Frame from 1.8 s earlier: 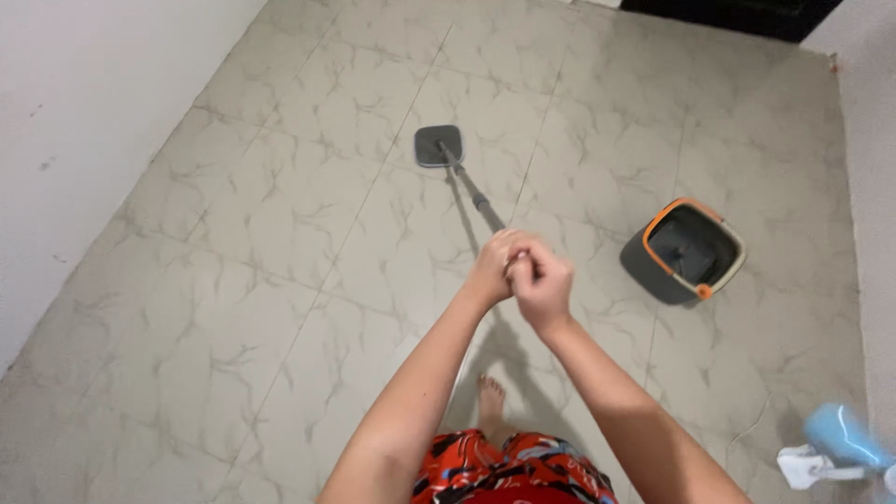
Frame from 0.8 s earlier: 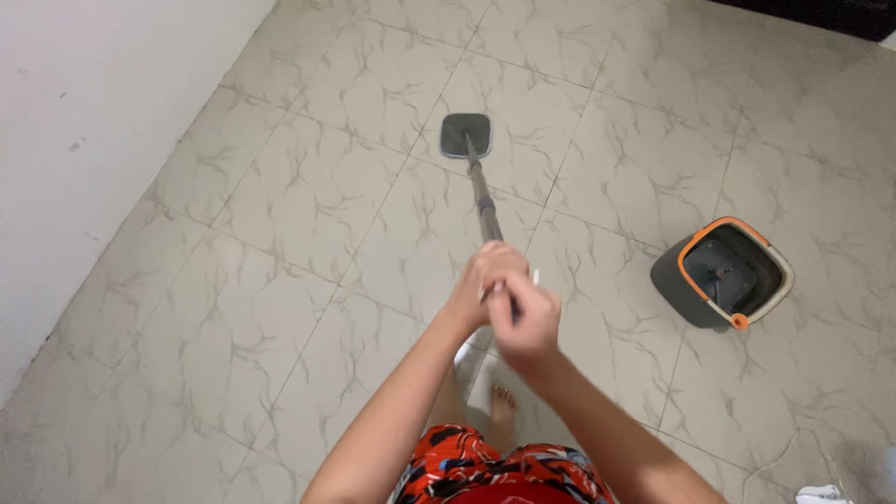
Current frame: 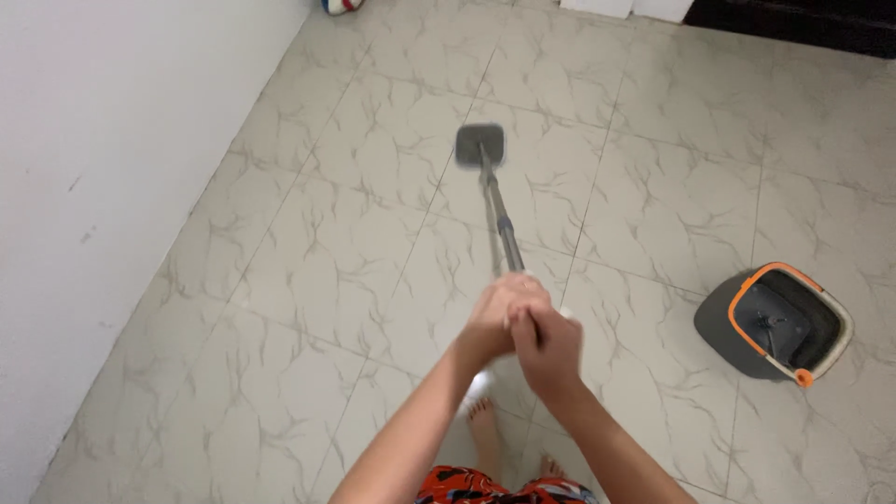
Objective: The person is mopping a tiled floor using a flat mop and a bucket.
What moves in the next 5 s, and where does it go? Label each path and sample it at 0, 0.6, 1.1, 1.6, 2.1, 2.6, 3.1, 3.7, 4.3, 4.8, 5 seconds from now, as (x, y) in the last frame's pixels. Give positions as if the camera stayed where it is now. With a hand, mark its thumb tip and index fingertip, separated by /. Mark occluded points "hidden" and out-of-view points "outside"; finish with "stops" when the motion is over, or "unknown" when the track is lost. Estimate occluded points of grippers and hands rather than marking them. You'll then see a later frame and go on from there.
gray flat mop with long handle: (496, 196) (481, 149) (479, 105) (478, 76) (473, 62) (457, 37) (447, 28) (444, 43) (466, 22) (476, 6) (480, 24)
left hand: (543, 320)/(536, 316) (528, 243)/(526, 234) (509, 198)/(510, 173) (499, 161)/(503, 135) (486, 117)/(489, 110) (503, 86)/(499, 103) (512, 67)/(505, 86) (517, 96)/(502, 122) (525, 53)/(513, 75) (508, 54)/(503, 64) (502, 88)/(500, 98)
right hand: (521, 313)/(513, 312) (504, 225)/(494, 230) (494, 171)/(487, 158) (488, 161)/(510, 128) (482, 138)/(479, 130) (489, 103)/(468, 100) (473, 87)/(455, 86) (476, 91)/(453, 92) (490, 79)/(470, 78) (510, 99)/(496, 98) (504, 119)/(490, 117)

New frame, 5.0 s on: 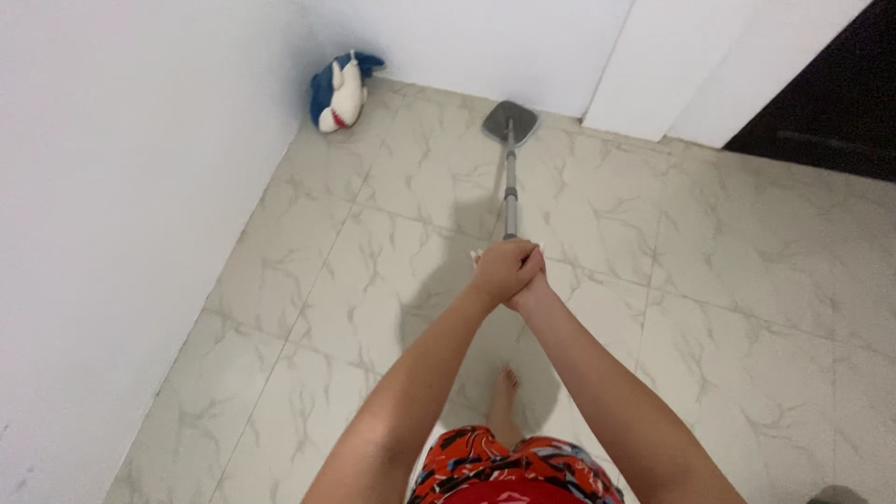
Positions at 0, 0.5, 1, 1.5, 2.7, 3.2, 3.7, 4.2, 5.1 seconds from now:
gray flat mop with long handle: (511, 169) (533, 263) (529, 259) (540, 297) (536, 349) (535, 387) (519, 412) outside hidden
left hand: (539, 254)/(534, 261) (640, 443)/(625, 436) (600, 373)/(588, 371) (553, 303)/(559, 305) (564, 365)/(559, 373) (547, 432)/(550, 439) (529, 425)/(522, 439) outside unknown
right hand: (534, 267)/(518, 264) (555, 367)/(539, 361) (548, 330)/(525, 328) (596, 421)/(588, 378) (581, 502)/(559, 492) outside outside outside unknown

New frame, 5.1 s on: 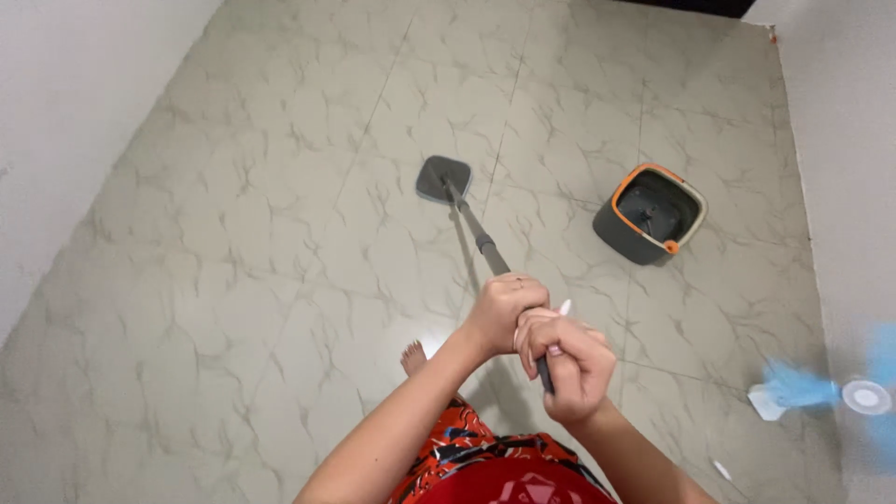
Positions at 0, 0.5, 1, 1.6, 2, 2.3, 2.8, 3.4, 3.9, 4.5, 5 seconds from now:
gray flat mop with long handle: (472, 221) (495, 271) (487, 334) (412, 286) (351, 337) (322, 390) (391, 298) (434, 371) (454, 353) (471, 472) (512, 403)
left hand: (550, 316)/(535, 306) (551, 377)/(541, 370) (553, 410)/(537, 412) (447, 364)/(437, 362) (410, 430)/(403, 415) (400, 478)/(388, 460) (430, 391)/(420, 387) (512, 446)/(497, 435) (503, 455)/(489, 456) outside (577, 462)/(564, 454)
right hand: (553, 338)/(538, 352) (549, 427)/(547, 436) outside (421, 393)/(409, 399) (380, 476)/(358, 479) outside (398, 441)/(390, 447) outside outside outside outside

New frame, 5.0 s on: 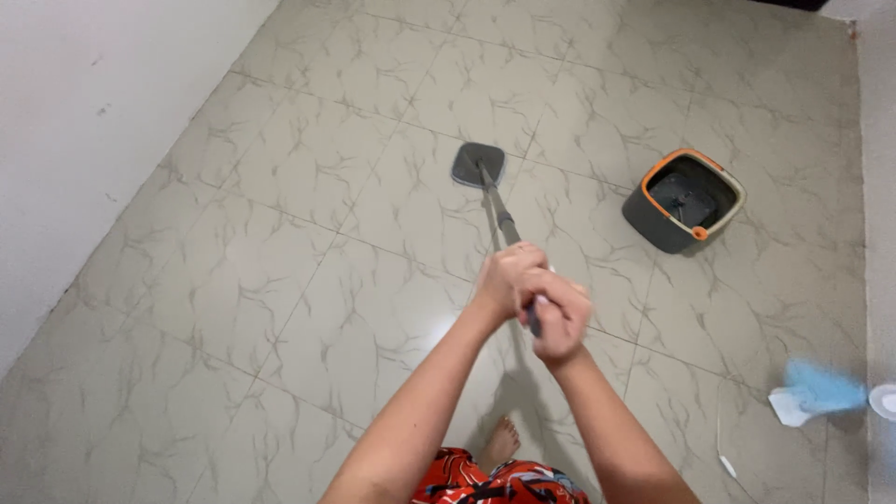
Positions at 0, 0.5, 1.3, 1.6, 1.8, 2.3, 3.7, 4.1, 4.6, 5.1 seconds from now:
gray flat mop with long handle: (497, 203) (495, 175) (474, 138) (439, 125) (402, 119) (417, 112) (488, 48) (493, 39) (470, 8) outside
left hand: (546, 281)/(537, 275) (519, 253)/(513, 247) (495, 221)/(487, 218) (456, 236)/(453, 228) (439, 227)/(434, 217) (441, 219)/(436, 214) (519, 120)/(516, 119) (526, 111)/(528, 97) (516, 89)/(503, 92) (480, 74)/(478, 63)
right hand: (539, 295)/(522, 296) (511, 259)/(497, 264) (475, 230)/(467, 234) (430, 238)/(423, 240) (402, 224)/(393, 230) (417, 217)/(409, 225) (513, 110)/(507, 118) (528, 71)/(516, 78) (497, 69)/(487, 74) (464, 37)/(457, 44)

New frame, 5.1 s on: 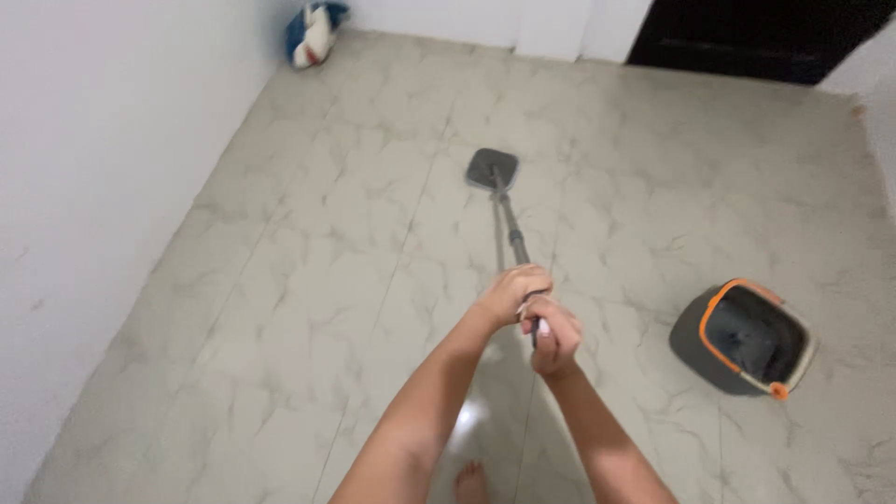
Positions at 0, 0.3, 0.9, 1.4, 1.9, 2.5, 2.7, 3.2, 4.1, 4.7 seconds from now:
gray flat mop with long handle: (508, 213) (503, 201) (518, 247) (559, 379) outside outside outside (554, 448) (575, 238) (592, 155)
left hand: (546, 307)/(541, 294) (530, 290)/(530, 278) (538, 319)/(536, 308) (586, 440)/(585, 427) outside outside outside outside (585, 334)/(576, 329) (624, 235)/(619, 234)
right hand: (546, 322)/(529, 317) (532, 302)/(518, 298) (534, 352)/(521, 349) (600, 503)/(579, 501) outside outside outside outside (549, 342)/(542, 336) (603, 233)/(595, 234)

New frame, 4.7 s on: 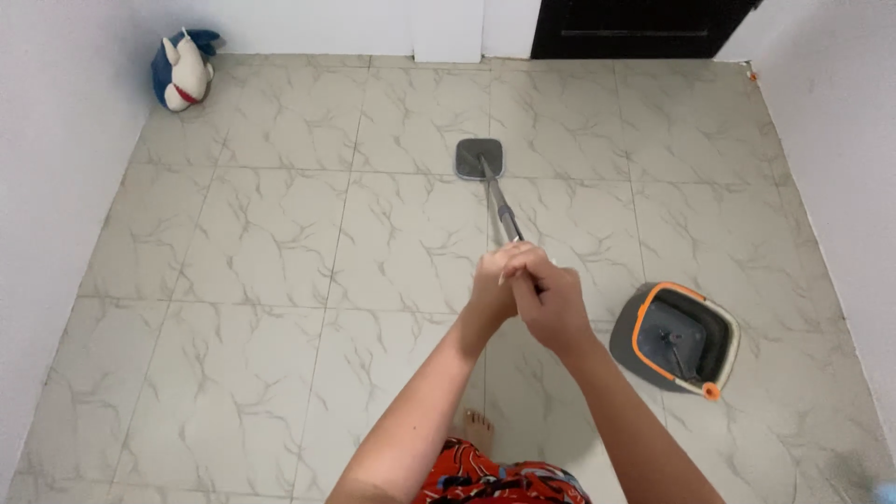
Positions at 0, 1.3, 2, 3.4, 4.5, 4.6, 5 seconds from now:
gray flat mop with long handle: (497, 195) (476, 78) (490, 165) (482, 432) outside outside outside
left hand: (541, 271)/(535, 271) (504, 163)/(498, 159) (527, 259)/(529, 257) outside outside outside outside
right hand: (516, 277)/(509, 279) (479, 171)/(477, 172) (512, 260)/(504, 267) outside outside outside outside

